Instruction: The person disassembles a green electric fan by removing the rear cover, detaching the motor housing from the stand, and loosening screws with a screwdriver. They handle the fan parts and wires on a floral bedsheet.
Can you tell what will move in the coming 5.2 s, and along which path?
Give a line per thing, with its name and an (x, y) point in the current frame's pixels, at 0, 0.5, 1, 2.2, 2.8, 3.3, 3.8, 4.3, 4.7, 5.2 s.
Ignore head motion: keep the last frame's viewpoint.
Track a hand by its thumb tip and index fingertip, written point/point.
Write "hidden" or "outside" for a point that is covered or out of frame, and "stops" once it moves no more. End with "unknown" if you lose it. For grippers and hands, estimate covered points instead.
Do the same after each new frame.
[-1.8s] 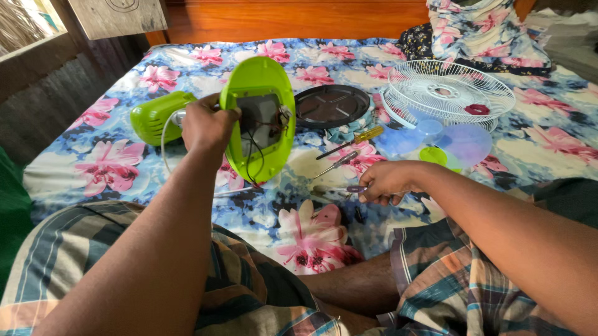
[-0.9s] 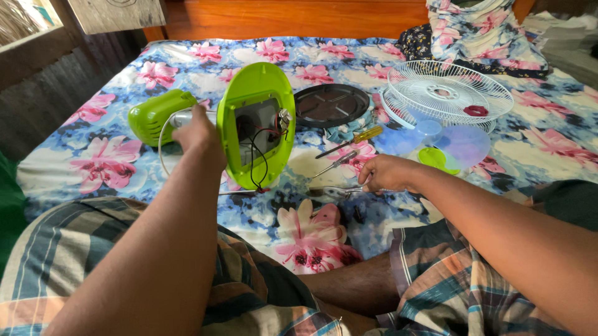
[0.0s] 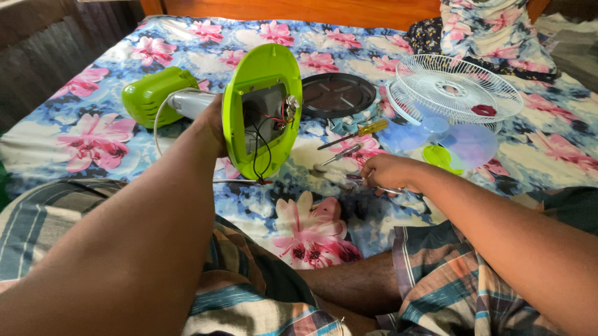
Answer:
green and grey fan body: (230, 109) (244, 72) (294, 86) (299, 89) (298, 87) (268, 67) (268, 66) (311, 83) (315, 86) (303, 81)
white power cable: (158, 147) (158, 147) (158, 147) (158, 147) (158, 147) (158, 147) (158, 147) (257, 99) (307, 68) (132, 161)
left hand: (237, 77)/(266, 101) (237, 49)/(272, 70) (279, 47)/(309, 61) (289, 65)/(310, 71) (288, 75)/(305, 77) (276, 71)/(280, 71) (285, 74)/(269, 65) (325, 112)/(326, 101) (325, 116)/(313, 84) (318, 112)/(313, 97)
right hand: (368, 185)/(365, 184) (366, 108)/(363, 96) (376, 72)/(375, 53) (370, 84)/(373, 81) (375, 81)/(371, 85) (396, 81)/(388, 90) (392, 96)/(388, 94) (354, 130)/(342, 108) (409, 37)/(408, 36) (355, 64)/(346, 55)

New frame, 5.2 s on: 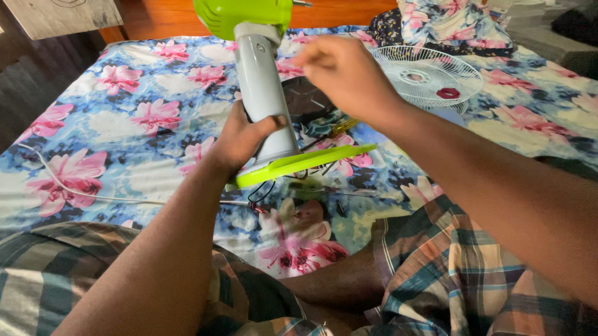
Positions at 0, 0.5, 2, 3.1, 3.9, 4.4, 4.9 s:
green and grey fan body: (263, 93) (249, 83) (226, 123) (242, 125) (230, 128) stops
yellow-handled screwdriver: (335, 132) (335, 132) (335, 132) (335, 132) (334, 135) (338, 137) (321, 122)
left hand: (281, 122)/(277, 107) (267, 104)/(249, 82) (229, 85)/(211, 73) (259, 85)/(213, 57) (242, 99)/(232, 86) (232, 100)/(200, 86) (237, 104)/(214, 93)
right hand: (310, 72)/(300, 63) (354, 107)/(339, 113) (296, 187)/(306, 173) (275, 225)/(270, 230) (350, 135)/(349, 128) (346, 146)/(342, 136) (339, 127)/(331, 129)

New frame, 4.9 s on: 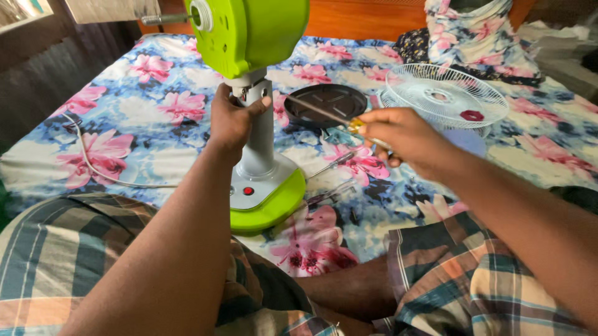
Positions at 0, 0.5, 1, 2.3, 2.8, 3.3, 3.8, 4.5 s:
green and grey fan body: (259, 126) (264, 130) (262, 130) (272, 132) stops
yellow-handled screwdriver: (349, 124) (331, 131) (332, 127) (340, 128) (340, 126) (336, 130) (339, 128) (345, 122)
left hand: (269, 102)/(248, 90) (269, 101)/(254, 90) (271, 100)/(253, 88) (274, 101)/(263, 87) (275, 102)/(269, 87) (273, 100)/(261, 86) stops
right hand: (365, 131)/(355, 132) (341, 141)/(335, 129) (341, 139)/(336, 125) (346, 141)/(337, 126) (361, 127)/(348, 132) (367, 127)/(342, 139) (354, 138)/(348, 133) (365, 118)/(358, 118)

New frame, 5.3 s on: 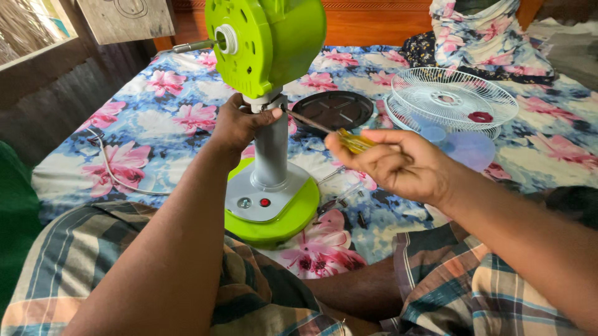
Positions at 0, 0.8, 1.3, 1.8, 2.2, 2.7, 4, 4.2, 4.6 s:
right hand: (366, 129)/(344, 139) (350, 146)/(343, 128) (355, 139)/(347, 122) (358, 147)/(346, 127) (362, 139)/(349, 126) (362, 135)/(342, 144) (361, 146)/(361, 131) (360, 152)/(363, 133) (358, 154)/(355, 127)

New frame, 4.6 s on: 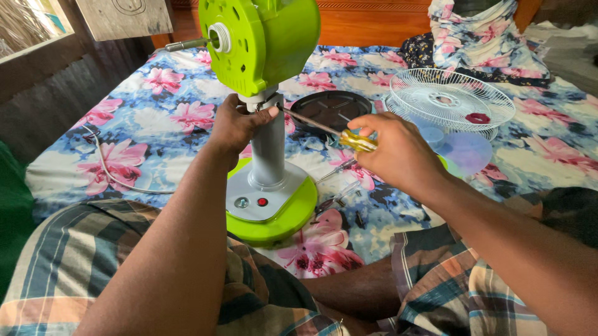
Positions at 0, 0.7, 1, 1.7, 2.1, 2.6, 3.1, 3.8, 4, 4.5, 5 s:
yellow-handled screwdriver: (342, 135) (334, 127) (326, 123) (350, 146) (350, 144) (345, 157) (350, 148) (354, 143) (354, 146) (351, 145) (349, 151)
left hand: (276, 111)/(259, 97) (278, 113)/(260, 98) (279, 119)/(262, 100) (279, 120)/(261, 102) (280, 119)/(261, 103) (279, 119)/(260, 104) (280, 119)/(260, 103) (280, 121)/(260, 104) stops
right hand: (356, 154)/(354, 127) (338, 132)/(347, 135) (333, 131)/(348, 142) (314, 137)/(333, 138) (307, 127)/(320, 133) (303, 130)/(311, 141) (304, 127)/(307, 139) (296, 120)/(305, 132) (296, 129)/(305, 127) (287, 120)/(296, 122) (283, 120)/(287, 121)

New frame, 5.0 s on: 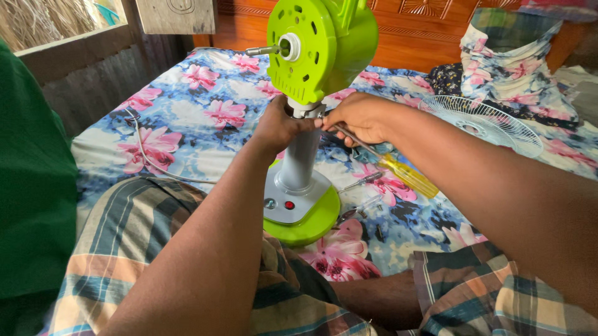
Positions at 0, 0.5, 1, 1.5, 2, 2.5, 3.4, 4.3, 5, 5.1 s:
yellow-handled screwdriver: (383, 160) (355, 181) (355, 178) (349, 185) (355, 178) (350, 184) (350, 189) (353, 178) (366, 166) (368, 162)
right hand: (324, 122)/(326, 124) (325, 117)/(326, 126) (324, 115)/(327, 119) (327, 110)/(321, 126) (325, 117)/(327, 117) (330, 113)/(329, 119) (332, 110)/(329, 125) (328, 117)/(329, 118) (325, 113)/(328, 121) (324, 113)/(329, 118)

